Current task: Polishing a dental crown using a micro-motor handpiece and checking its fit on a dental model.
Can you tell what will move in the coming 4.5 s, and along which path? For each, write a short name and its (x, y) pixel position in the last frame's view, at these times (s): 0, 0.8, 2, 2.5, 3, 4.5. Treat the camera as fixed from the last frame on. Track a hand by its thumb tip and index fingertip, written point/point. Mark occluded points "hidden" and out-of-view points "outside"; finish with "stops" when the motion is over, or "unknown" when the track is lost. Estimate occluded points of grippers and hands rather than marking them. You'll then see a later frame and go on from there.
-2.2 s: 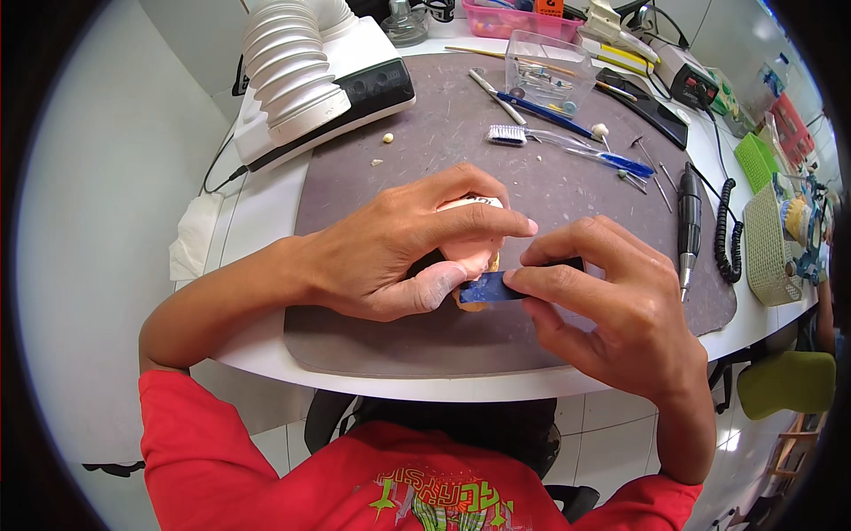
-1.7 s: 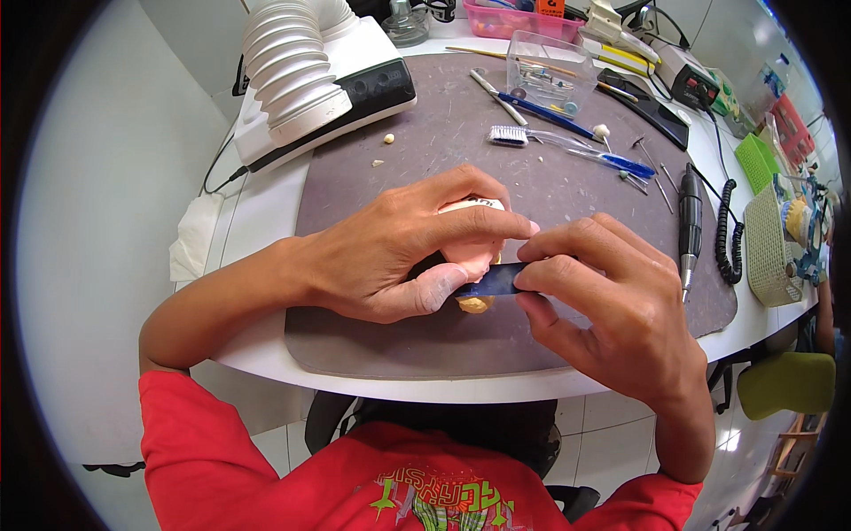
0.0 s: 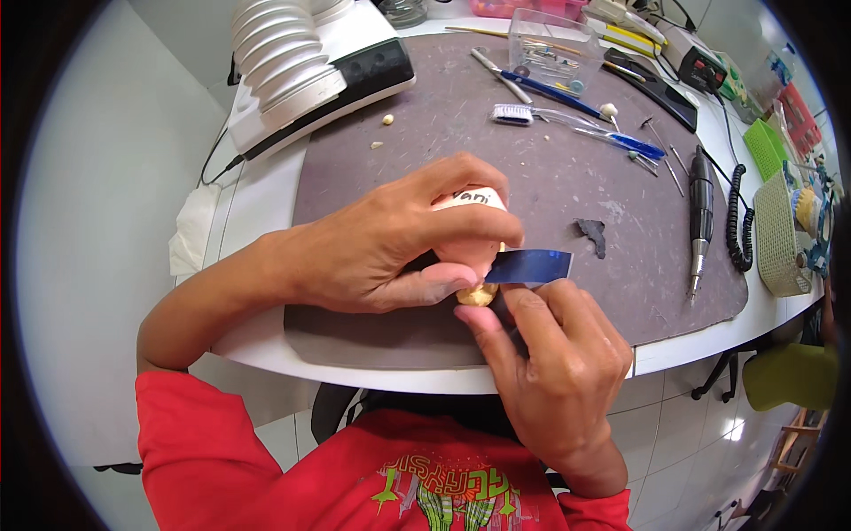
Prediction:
pink dental model labeled Vani: (469, 231) (534, 198) (539, 194) (490, 134) hidden (423, 142)
yellow dental model: (477, 292) (523, 233) (525, 225) (516, 239) (514, 259) (535, 208)
red and blue articulating paper strip: (528, 267) (558, 194) (560, 193) (487, 191) stops
left hand: (466, 275)/(516, 234) (512, 256)/(528, 189) (515, 240)/(526, 186) (511, 191)/(499, 131) (479, 187)/(503, 145) (488, 277)/(512, 243)
right hand: (482, 316)/(516, 295) (563, 234)/(562, 230) (549, 236)/(563, 218) (540, 268)/(560, 242) (534, 298)/(560, 258) (681, 210)/(713, 230)

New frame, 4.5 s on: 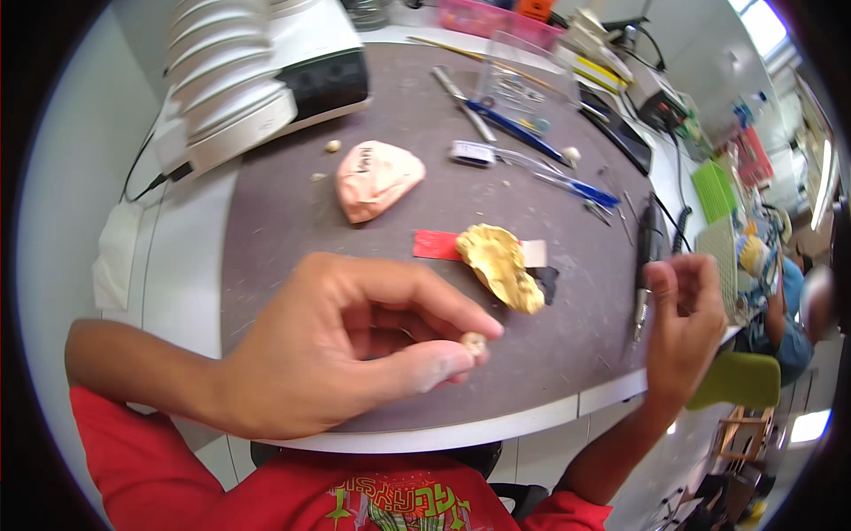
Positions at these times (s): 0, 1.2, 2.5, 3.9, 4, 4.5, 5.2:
small ivory dental crown: (473, 345) (479, 342) (486, 342) (485, 343) (491, 345) (490, 351) (482, 348)
black and silver micro-motor handpiece: (649, 259) (564, 430) (555, 431) (549, 431) (554, 432) (553, 432) (538, 433)
right hand: (636, 266)/(663, 283) (505, 416)/(579, 366) (489, 407)/(555, 372) (486, 412)/(550, 375) (484, 410)/(550, 374) (490, 406)/(564, 377) (478, 406)/(553, 380)

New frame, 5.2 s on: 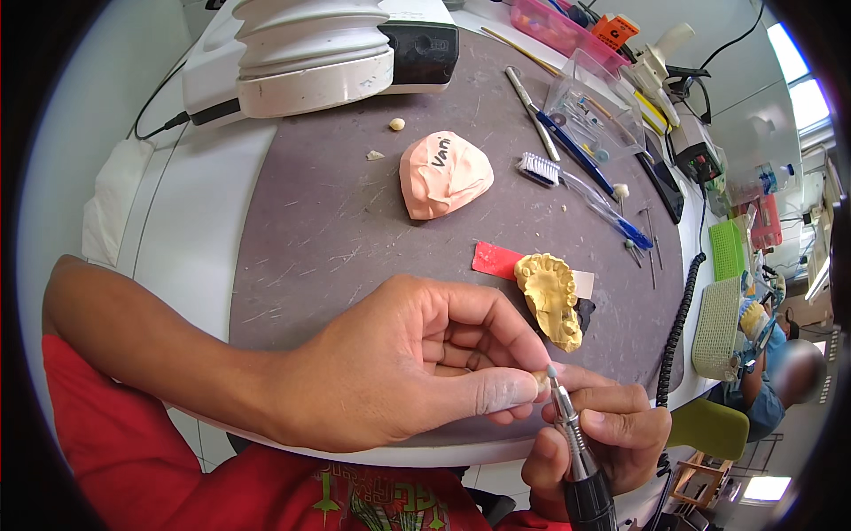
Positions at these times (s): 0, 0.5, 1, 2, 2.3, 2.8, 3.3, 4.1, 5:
black and silver micro-motor handpiece: (581, 466) (581, 468) (574, 469) (572, 469) (586, 472) (583, 470) (581, 470) (601, 468) (570, 462)
left hand: (525, 393)/(538, 366) (524, 387)/(539, 367) (522, 390)/(534, 366) (522, 389)/(536, 367) (523, 392)/(541, 367) (524, 391)/(540, 369) (530, 385)/(548, 371) (533, 377)/(548, 358) (523, 375)/(536, 367)
right hand: (526, 437)/(598, 417) (527, 443)/(599, 420) (516, 440)/(587, 419) (512, 441)/(590, 420) (522, 446)/(597, 421) (524, 445)/(597, 417) (523, 439)/(599, 419) (561, 434)/(626, 414) (516, 432)/(588, 412)

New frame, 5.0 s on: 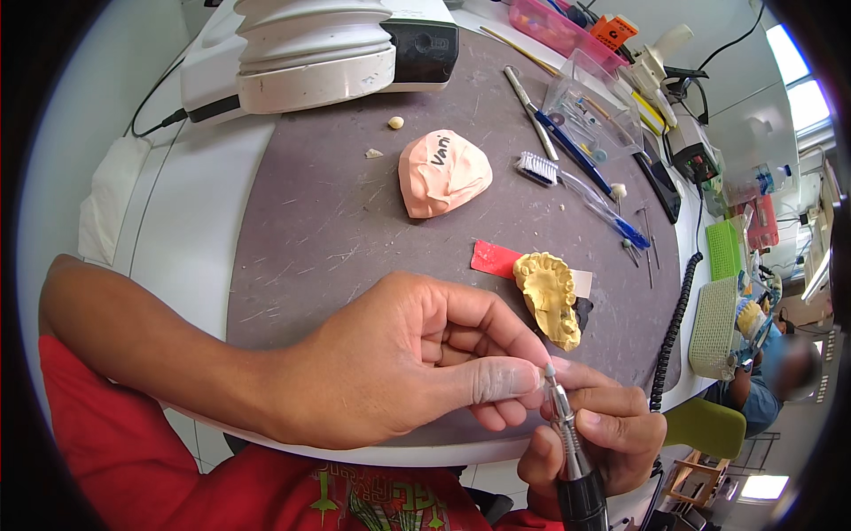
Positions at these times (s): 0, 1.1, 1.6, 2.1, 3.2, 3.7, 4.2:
black and silver micro-motor handpiece: (576, 465) (602, 463) (602, 464) (600, 467) (610, 475) stops
right hand: (522, 435)/(595, 415) (550, 451)/(612, 415) (554, 450)/(611, 417) (546, 455)/(608, 421) (566, 462)/(621, 418) (552, 465)/(613, 417) (552, 462)/(613, 418)

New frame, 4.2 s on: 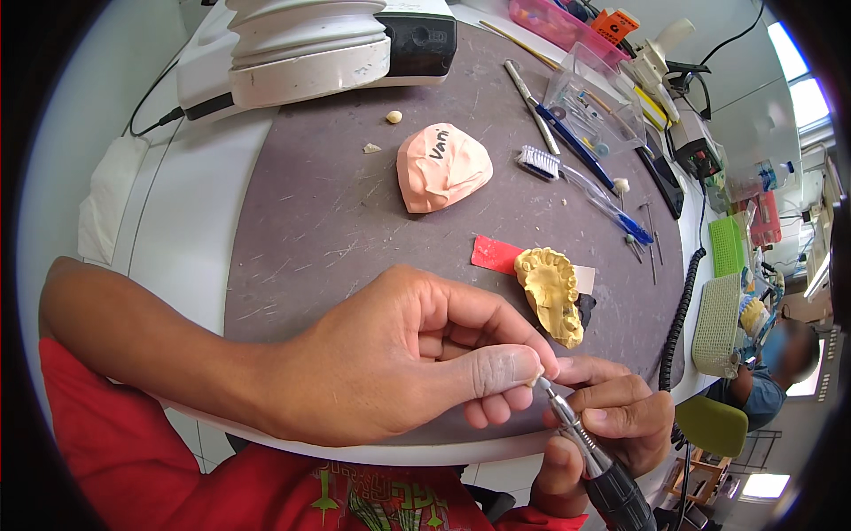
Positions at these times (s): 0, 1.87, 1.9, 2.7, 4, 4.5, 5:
black and silver micro-motor handpiece: (597, 462) (582, 459) (582, 459) (592, 453) (588, 459) (594, 464) (573, 452)
left hand: (528, 368)/(545, 369) (521, 365)/(539, 368) (522, 366)/(540, 368) (522, 370)/(541, 353) (518, 373)/(537, 352) (524, 376)/(543, 361) (521, 377)/(531, 365)
right hand: (540, 455)/(604, 410) (519, 444)/(592, 407) (520, 444)/(593, 407) (548, 443)/(609, 395) (535, 441)/(602, 408) (535, 447)/(602, 412) (523, 445)/(592, 408)

